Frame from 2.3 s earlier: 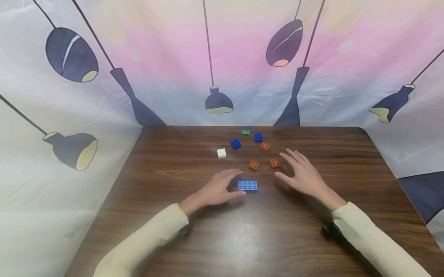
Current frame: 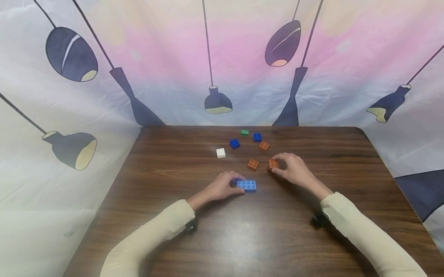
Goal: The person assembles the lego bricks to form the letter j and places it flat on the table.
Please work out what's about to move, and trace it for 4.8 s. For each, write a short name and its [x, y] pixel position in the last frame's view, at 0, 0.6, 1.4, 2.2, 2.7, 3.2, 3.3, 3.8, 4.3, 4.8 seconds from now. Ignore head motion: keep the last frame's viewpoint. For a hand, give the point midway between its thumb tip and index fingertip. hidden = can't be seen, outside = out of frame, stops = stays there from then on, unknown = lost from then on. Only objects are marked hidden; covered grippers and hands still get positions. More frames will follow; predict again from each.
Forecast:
orange square lego brick: [273, 164] [269, 170] [259, 181] stops
right hand: [267, 164] [262, 171] [251, 182] [249, 184] [249, 184] [249, 185] [249, 186] [248, 184] [246, 187] [246, 187]

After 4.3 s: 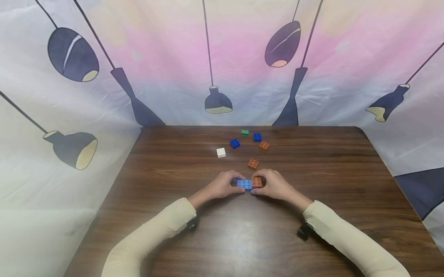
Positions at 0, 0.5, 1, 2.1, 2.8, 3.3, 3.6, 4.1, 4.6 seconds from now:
white square lego brick: [221, 152] [221, 152] [221, 152] [221, 152] [221, 152] [223, 153] [228, 158] [234, 169] [235, 177]
left hand: [240, 186] [239, 183] [227, 165] [217, 152] [217, 153] [220, 155] [224, 160] [231, 170] [232, 180]

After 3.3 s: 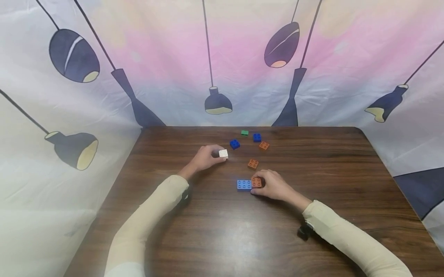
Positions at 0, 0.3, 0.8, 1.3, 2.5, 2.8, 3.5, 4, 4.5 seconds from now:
white square lego brick: [223, 154] [228, 159] [234, 169] [235, 178] [237, 182] stops
left hand: [220, 155] [224, 160] [231, 170] [232, 180] [234, 185] [234, 185] [234, 185] [234, 186] [239, 184]

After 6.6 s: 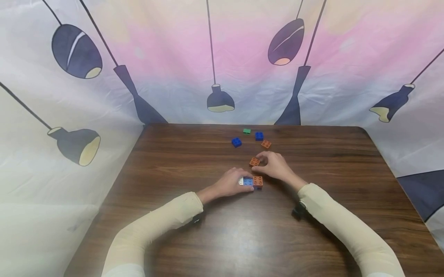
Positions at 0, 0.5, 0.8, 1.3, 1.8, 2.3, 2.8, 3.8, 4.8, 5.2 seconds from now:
orange square lego brick: [255, 162] [255, 162] [255, 162] [256, 160] [260, 160] [261, 164] [260, 169] [259, 177] stops
right hand: [249, 163] [249, 164] [249, 164] [251, 161] [254, 161] [255, 164] [254, 171] [253, 178] stops

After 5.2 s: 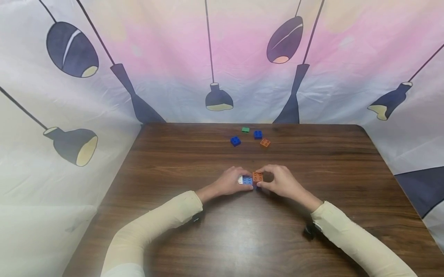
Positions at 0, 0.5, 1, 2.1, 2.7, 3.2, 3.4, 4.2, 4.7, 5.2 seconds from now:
orange square lego brick: [265, 142] [265, 142] [265, 142] [265, 142] [265, 142] [265, 142] [265, 142] [267, 143] [268, 145] [265, 153]
right hand: [251, 179] [252, 180] [252, 180] [260, 149] [261, 143] [261, 143] [260, 143] [262, 144] [262, 146] [259, 153]

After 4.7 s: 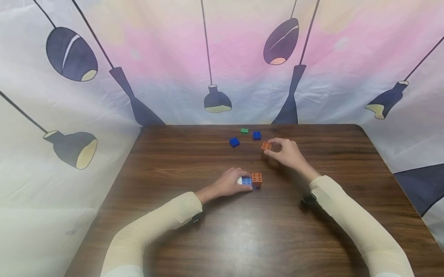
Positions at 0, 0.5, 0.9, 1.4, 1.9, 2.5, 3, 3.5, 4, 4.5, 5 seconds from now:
orange square lego brick: [266, 145] [264, 153] [261, 163] [258, 169] [257, 172] stops
right hand: [261, 147] [258, 154] [254, 165] [252, 171] [252, 174] [251, 175] [251, 175] [251, 176] [251, 177] [251, 174] [254, 159]

